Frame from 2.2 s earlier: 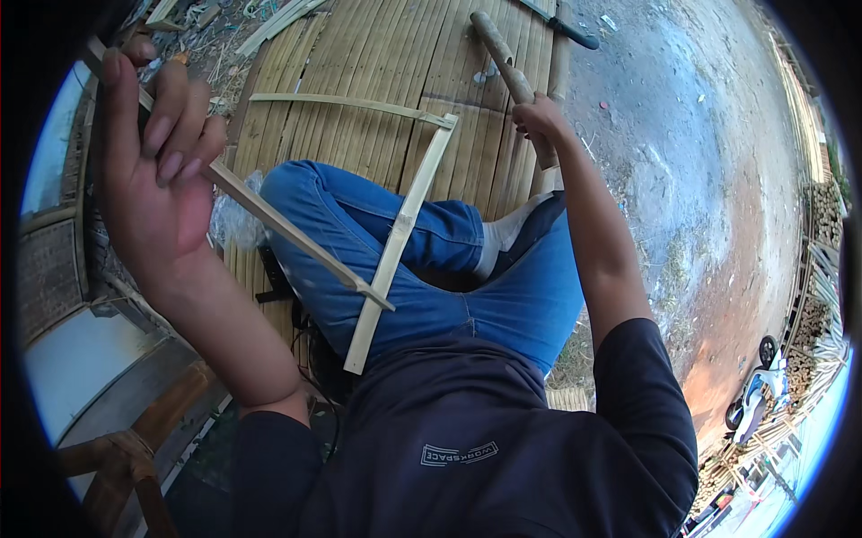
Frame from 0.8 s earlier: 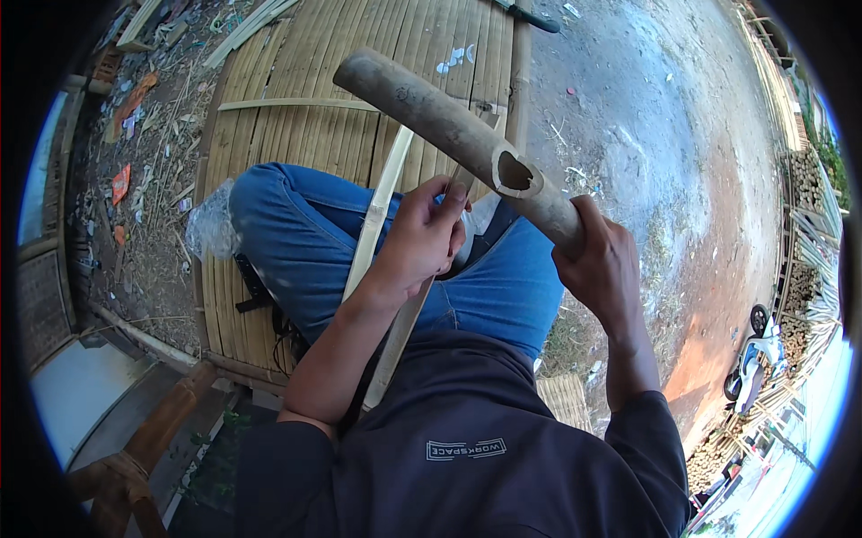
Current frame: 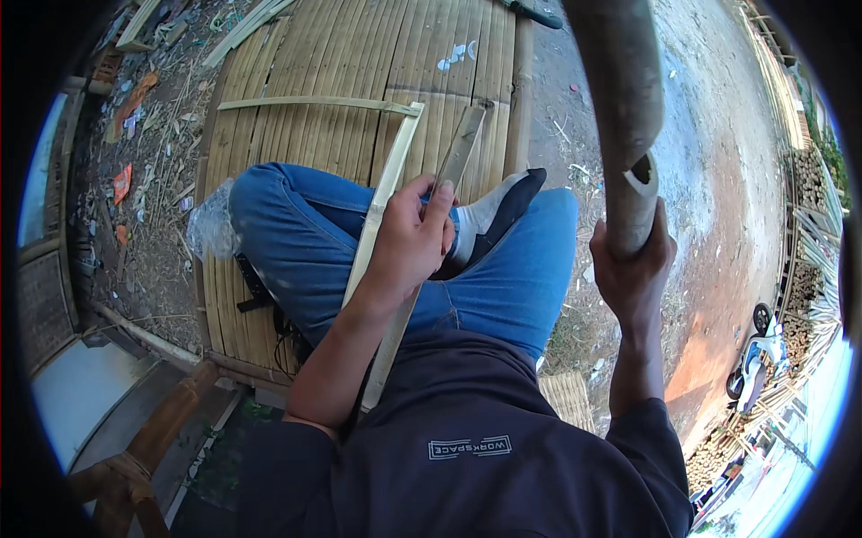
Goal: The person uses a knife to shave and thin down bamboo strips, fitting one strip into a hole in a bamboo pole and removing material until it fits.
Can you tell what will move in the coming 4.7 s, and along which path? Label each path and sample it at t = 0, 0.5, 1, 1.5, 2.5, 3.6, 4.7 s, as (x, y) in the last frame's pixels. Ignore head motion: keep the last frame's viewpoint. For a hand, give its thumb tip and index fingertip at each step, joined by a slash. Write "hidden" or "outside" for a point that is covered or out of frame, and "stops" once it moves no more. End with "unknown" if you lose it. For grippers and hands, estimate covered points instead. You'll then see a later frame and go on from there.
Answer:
bamboo strip with nail: (419, 269) (425, 261) (423, 271) (427, 260) (416, 267) (469, 258) (482, 267)
thick bamboo tube with hole: (626, 121) (590, 110) (535, 118) (596, 124) (586, 124) (549, 189) (555, 195)
left hand: (452, 176)/(457, 199) (467, 183)/(468, 207) (460, 196)/(461, 218) (458, 181)/(464, 201) (453, 193)/(460, 197) (504, 201)/(495, 200) (516, 206)/(509, 199)
right hand: (605, 223)/(624, 207) (583, 218)/(601, 195) (581, 228)/(597, 200) (576, 219)/(598, 201) (596, 231)/(616, 200) (498, 277)/(515, 241) (489, 277)/(510, 248)

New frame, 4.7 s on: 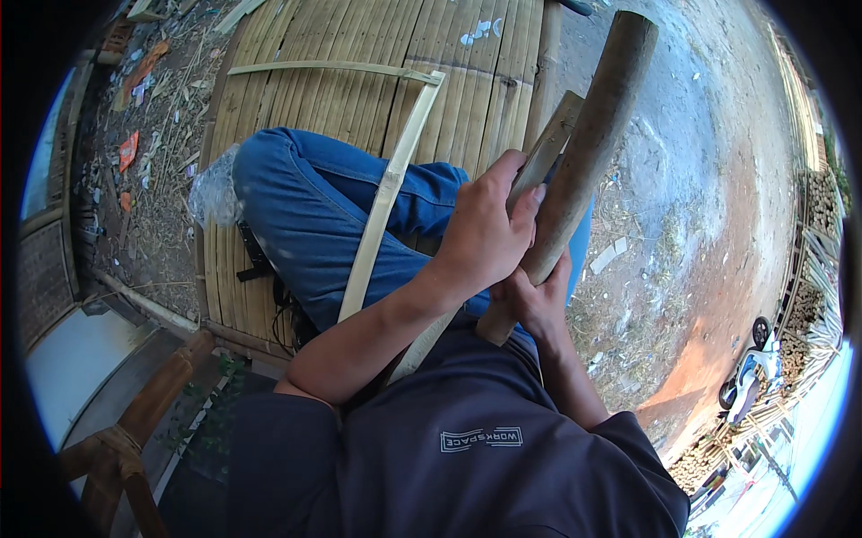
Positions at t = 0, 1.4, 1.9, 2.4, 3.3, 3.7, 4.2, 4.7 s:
bamboo strip with nail: (496, 249) (523, 153) (487, 146) (508, 151) (518, 209) (528, 186) (522, 169) (539, 186)
thick bamboo tube with hole: (576, 182) (731, 169) (676, 139) (625, 85) (598, 81) (626, 155) (665, 175) (652, 207)
left hand: (538, 188)/(530, 181) (593, 72)/(583, 100) (502, 14)/(536, 83) (570, 41)/(570, 102) (611, 116)/(615, 126) (588, 121)/(597, 113) (576, 133)/(572, 86) (588, 159)/(592, 108)
right hand: (501, 259)/(525, 231) (603, 210)/(633, 177) (579, 214)/(619, 174) (553, 190)/(589, 170) (652, 224)/(681, 195) (666, 266)/(698, 258) (688, 283)/(714, 279) (636, 317)/(650, 283)

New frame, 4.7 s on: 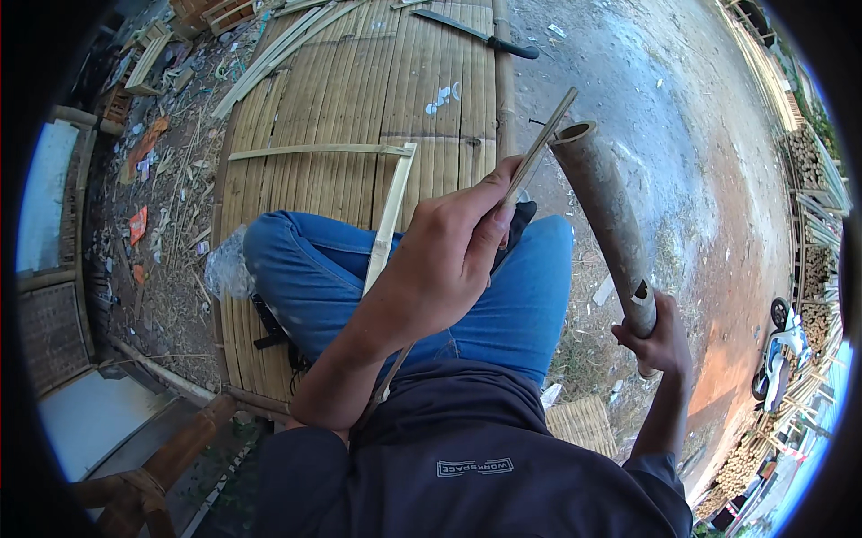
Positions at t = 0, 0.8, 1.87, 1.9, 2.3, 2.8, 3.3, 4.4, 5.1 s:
bamboo strip with nail: (478, 235) (433, 337) (418, 372) (418, 372) (410, 386) (407, 367) (412, 352) stops
thick bamboo tube with hole: (613, 226) (565, 320) (504, 379) (504, 380) (544, 374) (535, 359) (522, 345) (523, 354) (515, 360)
left hand: (511, 203)/(514, 158) (466, 332)/(477, 286) (426, 372)/(435, 336) (426, 372)/(435, 336) (422, 384)/(434, 353) (419, 364)/(426, 331) (429, 343)/(435, 312) stops
right hand: (617, 331)/(627, 297) (601, 385)/(612, 359) (517, 441)/(519, 423) (517, 441)/(520, 422) (530, 436)/(535, 420) (531, 423)/(529, 403) (532, 413)/(528, 388) (536, 417)/(534, 400) (531, 421)/(531, 402)

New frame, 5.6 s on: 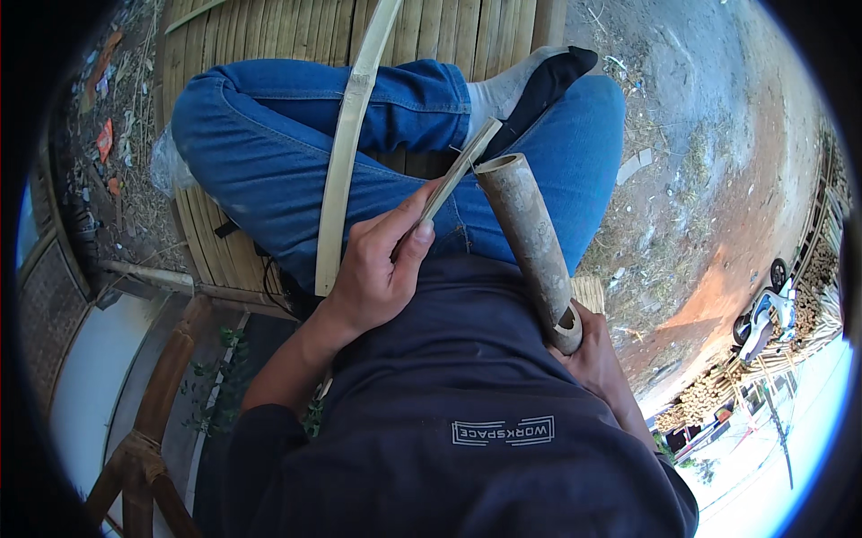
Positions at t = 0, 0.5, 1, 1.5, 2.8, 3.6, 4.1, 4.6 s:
bamboo strip with nail: (407, 242) (409, 238) (443, 270) (433, 277) (427, 246) (433, 301) (555, 240) (547, 237)
thick bamboo tube with hole: (536, 250) (542, 252) (605, 152) (602, 150) (673, 118) (530, 227) (548, 270) (548, 272)
left hand: (431, 224)/(438, 177) (439, 225)/(449, 177) (474, 258)/(486, 214) (534, 200)/(522, 206) (518, 119)/(528, 145) (564, 130)/(580, 153) (590, 172)/(598, 199) (583, 156)/(590, 186)
right hand: (548, 341)/(547, 308) (546, 339)/(551, 310) (563, 220)/(558, 166) (555, 197)/(558, 170) (603, 160)/(625, 143) (620, 185)/(640, 192) (632, 190)/(651, 203) (625, 170)/(646, 185)

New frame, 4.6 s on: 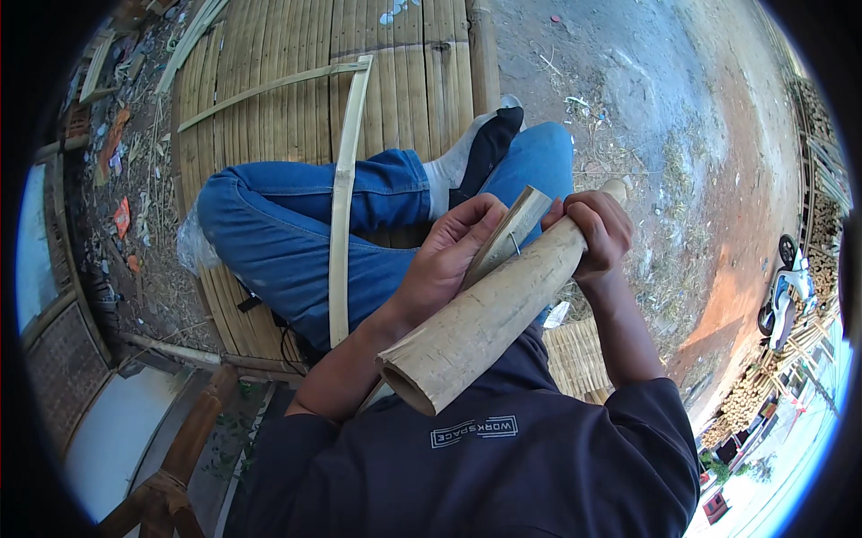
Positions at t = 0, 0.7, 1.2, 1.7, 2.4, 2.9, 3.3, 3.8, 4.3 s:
bamboo strip with nail: (475, 272) (482, 271) (484, 252) (484, 241) (437, 293) (409, 283) (384, 318) (417, 212) (400, 291)
thick bamboo tube with hole: (501, 304) (495, 311) (483, 296) (466, 293) (622, 171) (520, 188) (473, 234) (416, 275) (420, 210)
left hand: (490, 204)/(502, 225) (495, 213)/(505, 237) (491, 210)/(496, 235) (479, 207)/(493, 227) (478, 195)/(482, 222) (426, 182)/(453, 202) (400, 182)/(425, 183) (399, 168)/(448, 209) (421, 184)/(461, 211)
right hand: (551, 203)/(569, 210) (547, 215)/(564, 219) (544, 211)/(562, 215) (538, 229)/(556, 225) (555, 223)/(568, 210) (533, 236)/(553, 217) (529, 228)/(545, 209) (521, 209)/(544, 204) (527, 197)/(542, 190)

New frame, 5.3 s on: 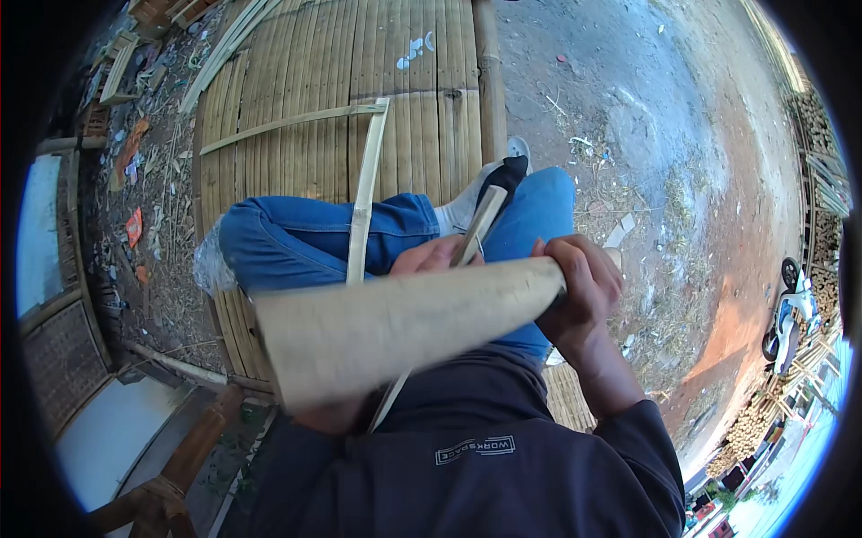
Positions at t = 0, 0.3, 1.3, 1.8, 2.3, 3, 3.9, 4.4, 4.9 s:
bamboo strip with nail: (459, 261) (410, 352) (441, 309) (426, 307) (418, 303) (451, 262) (421, 309) (409, 316) (403, 302)
thick bamboo tube with hole: (431, 319) (426, 263) (613, 197) (590, 210) (570, 225) (473, 290) (509, 328) (519, 238) (538, 237)
left hand: (425, 228)/(471, 243) (434, 248)/(473, 268) (463, 217)/(488, 195) (453, 211)/(477, 202) (450, 202)/(461, 194) (461, 213)/(472, 213) (451, 207)/(460, 211) (435, 209)/(447, 203) (417, 196)/(438, 192)
right hand: (533, 263)/(556, 257) (535, 248)/(548, 246) (561, 248)/(583, 235) (549, 258)/(570, 246) (538, 264)/(559, 250) (523, 225)/(550, 229) (562, 231)/(583, 241) (557, 246)/(566, 231) (584, 254)/(594, 243)

